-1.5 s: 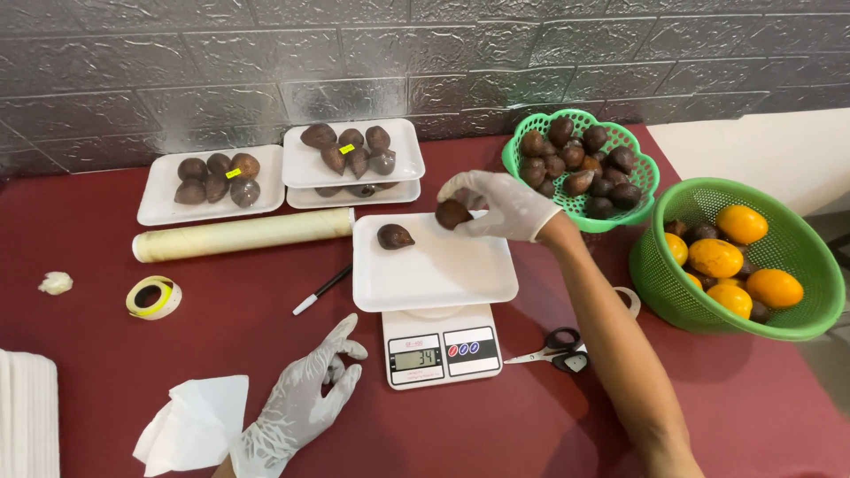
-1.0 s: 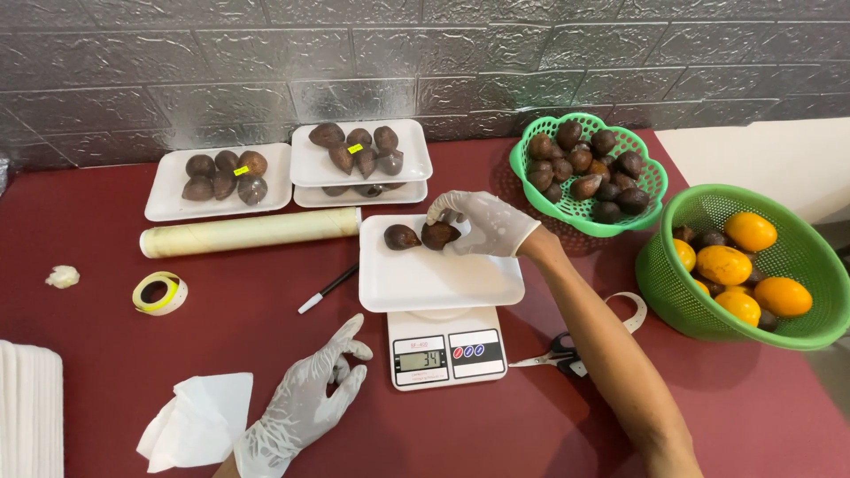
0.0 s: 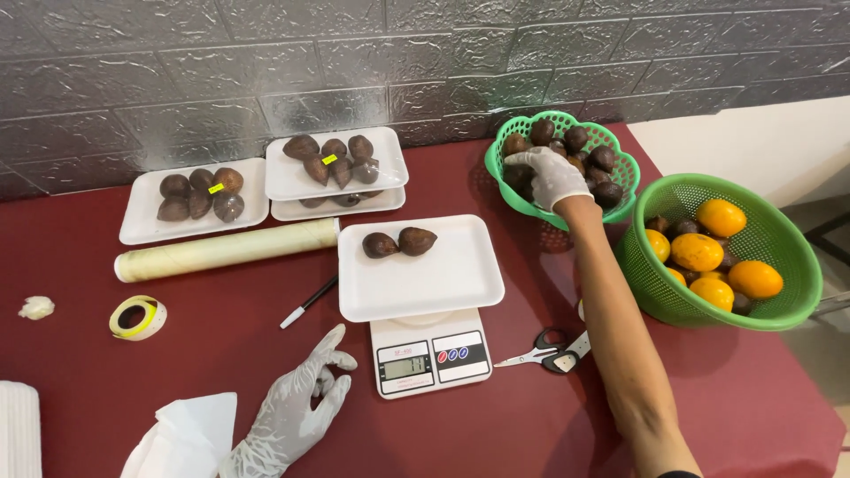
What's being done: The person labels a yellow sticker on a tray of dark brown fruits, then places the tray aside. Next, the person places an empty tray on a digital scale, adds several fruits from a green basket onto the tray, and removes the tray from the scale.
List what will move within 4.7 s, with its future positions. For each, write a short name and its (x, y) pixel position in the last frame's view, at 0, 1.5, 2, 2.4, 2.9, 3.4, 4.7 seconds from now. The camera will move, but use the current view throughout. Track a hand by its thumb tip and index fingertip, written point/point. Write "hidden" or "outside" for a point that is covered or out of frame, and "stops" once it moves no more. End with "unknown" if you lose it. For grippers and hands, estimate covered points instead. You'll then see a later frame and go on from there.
right hand: (546, 179)/(505, 163) (459, 252)/(447, 229) (459, 249)/(452, 220) (454, 260)/(447, 221) (540, 190)/(528, 175) (526, 184)/(523, 167) (427, 222)/(423, 207)

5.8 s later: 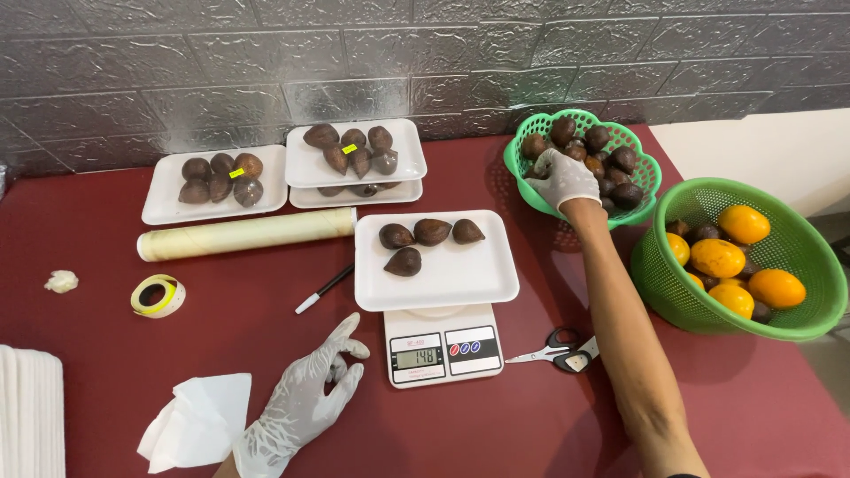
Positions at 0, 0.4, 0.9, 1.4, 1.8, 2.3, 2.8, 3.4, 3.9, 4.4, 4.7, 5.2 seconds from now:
reddish brown salak fruit: hidden (553, 155) (456, 247) (443, 257) stops
brown salak fruit: hidden hidden (538, 181) (538, 181) (541, 183) (544, 184) (544, 169) (547, 166) (534, 177) (491, 248) (480, 258) (480, 256)
right hand: (529, 183)/(540, 175) (542, 173)/(549, 140) (478, 260)/(456, 237) (456, 273)/(448, 249) (474, 232)/(460, 207) (548, 195)/(541, 180) (539, 186)/(551, 166) (538, 184)/(537, 160) (527, 197)/(528, 175) (482, 262)/(488, 233) (481, 273)/(480, 244) (476, 251)/(482, 230)

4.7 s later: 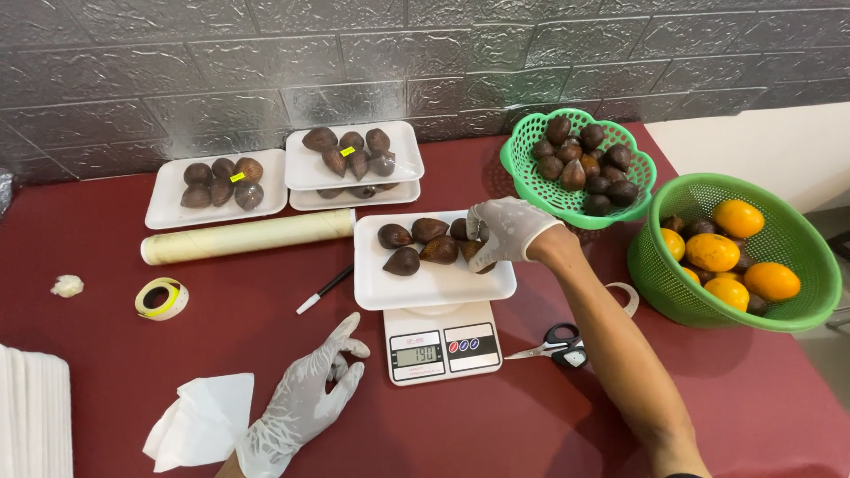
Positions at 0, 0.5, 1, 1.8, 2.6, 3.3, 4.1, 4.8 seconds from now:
white foam tray: (434, 260) (434, 260) (434, 260) (433, 258) (403, 284) (339, 357) (362, 361) (391, 347)
dark brown salak fruit: (393, 236) (393, 236) (393, 236) (393, 236) (365, 257) (297, 323) (325, 325) (352, 316)
dark brown salak fruit: (429, 230) (429, 230) (429, 230) (429, 230) (402, 253) (341, 321) (365, 326) (390, 314)
dark brown salak fruit: (460, 230) (460, 230) (460, 230) (460, 230) (441, 256) (384, 322) (406, 329) (429, 315)
dark brown salak fruit: (402, 262) (402, 262) (402, 262) (402, 262) (369, 286) (301, 360) (325, 363) (359, 348)
reddish brown salak fruit: (440, 250) (440, 250) (440, 250) (440, 250) (410, 277) (346, 353) (371, 357) (401, 341)
brown salak fruit: (477, 255) (477, 253) (477, 253) (477, 253) (449, 284) (390, 358) (414, 364) (439, 345)
white digital scale: (441, 329) (441, 329) (441, 329) (441, 329) (441, 329) (438, 297) (467, 216) (468, 180)
left hand: (356, 372)/(355, 315) (357, 370)/(354, 315) (342, 351)/(340, 305) (346, 276)/(347, 261) (321, 290)/(331, 273) (245, 360)/(265, 337) (270, 359)/(286, 337) (317, 347)/(337, 336)
right hand: (478, 270)/(477, 241) (473, 248)/(478, 227) (490, 206)/(494, 201) (498, 249)/(496, 239) (474, 284)/(476, 272) (452, 376)/(447, 335) (481, 270)/(477, 237) (478, 231)/(478, 198)

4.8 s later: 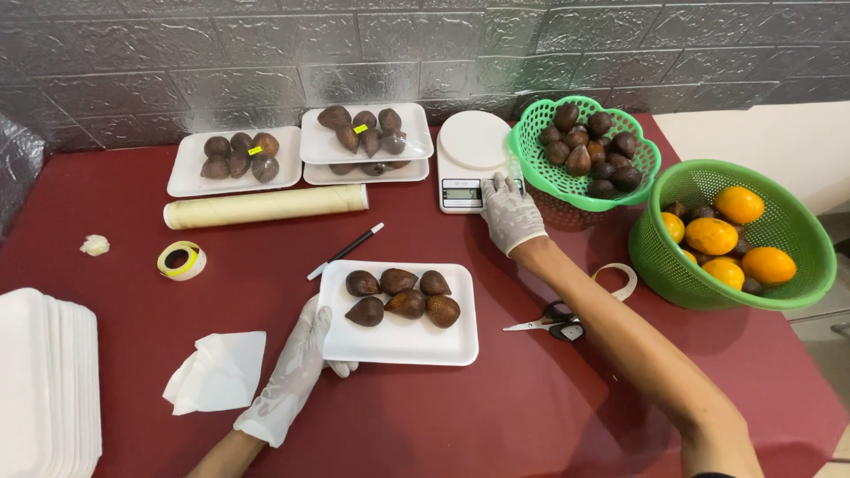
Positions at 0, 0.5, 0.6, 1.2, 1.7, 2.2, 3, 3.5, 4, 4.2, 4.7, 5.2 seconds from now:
white foam tray: (397, 312) (402, 326) (405, 323) (404, 323) (404, 323) (406, 325) (436, 337) (481, 319) (527, 301) (540, 294) (551, 286) (551, 286)
dark brown salak fruit: (361, 283) (366, 299) (371, 301) (379, 310) (373, 310) (371, 313) (420, 363) (473, 343) (518, 324) (529, 316) (539, 310) hidden
dark brown salak fruit: (397, 280) (401, 290) (401, 290) (401, 299) (404, 296) (402, 298) (416, 326) (461, 310) (508, 292) (520, 286) (531, 278) (531, 278)
dark brown salak fruit: (434, 283) (433, 290) (429, 290) (434, 289) (439, 288) (435, 288) (417, 292) (452, 282) (500, 265) (512, 258) (523, 252) (523, 252)
dark brown salak fruit: (367, 312) (375, 328) (375, 328) (383, 338) (379, 337) (377, 340) (452, 359) (502, 334) (546, 319) (559, 312) (568, 304) (568, 304)
reddish brown salak fruit: (406, 304) (413, 314) (413, 314) (413, 320) (415, 320) (414, 320) (446, 320) (487, 302) (532, 285) (544, 279) (555, 272) (555, 272)
brown salak fruit: (442, 311) (448, 315) (447, 313) (441, 322) (451, 313) (449, 315) (444, 285) (476, 269) (523, 254) (536, 247) (547, 242) (547, 242)
black-handled scissors: (549, 323) (549, 323) (549, 323) (549, 323) (549, 323) (574, 318) (632, 307) (632, 307) (632, 307) (620, 293) (620, 289) (627, 305)
black marker pen: (345, 251) (345, 251) (345, 251) (345, 251) (345, 251) (345, 251) (345, 251) (345, 251) (345, 251) (345, 251) (345, 251) (315, 263)
curled label backing strip: (624, 285) (624, 285) (624, 285) (624, 285) (624, 285) (630, 288) (643, 289) (643, 289) (643, 289) (646, 279) (633, 269) (630, 272)
left hand: (328, 307)/(346, 301) (374, 349)/(342, 281) (385, 358)/(367, 280) (393, 367)/(389, 282) (373, 328)/(369, 261) (353, 301)/(359, 268) (383, 371)/(377, 332) (437, 358)/(434, 336) (483, 340)/(475, 301) (502, 333)/(488, 302) (424, 279)/(420, 265) (276, 279)/(279, 270)
right hand: (484, 212)/(485, 180) (431, 352)/(421, 273) (425, 350)/(412, 273) (411, 349)/(397, 284) (447, 322)/(444, 259) (559, 318)/(558, 305) (518, 340)/(511, 306) (528, 322)/(519, 290) (573, 308)/(566, 278) (581, 304)/(577, 267) (595, 297)/(601, 264) (497, 333)/(498, 291)

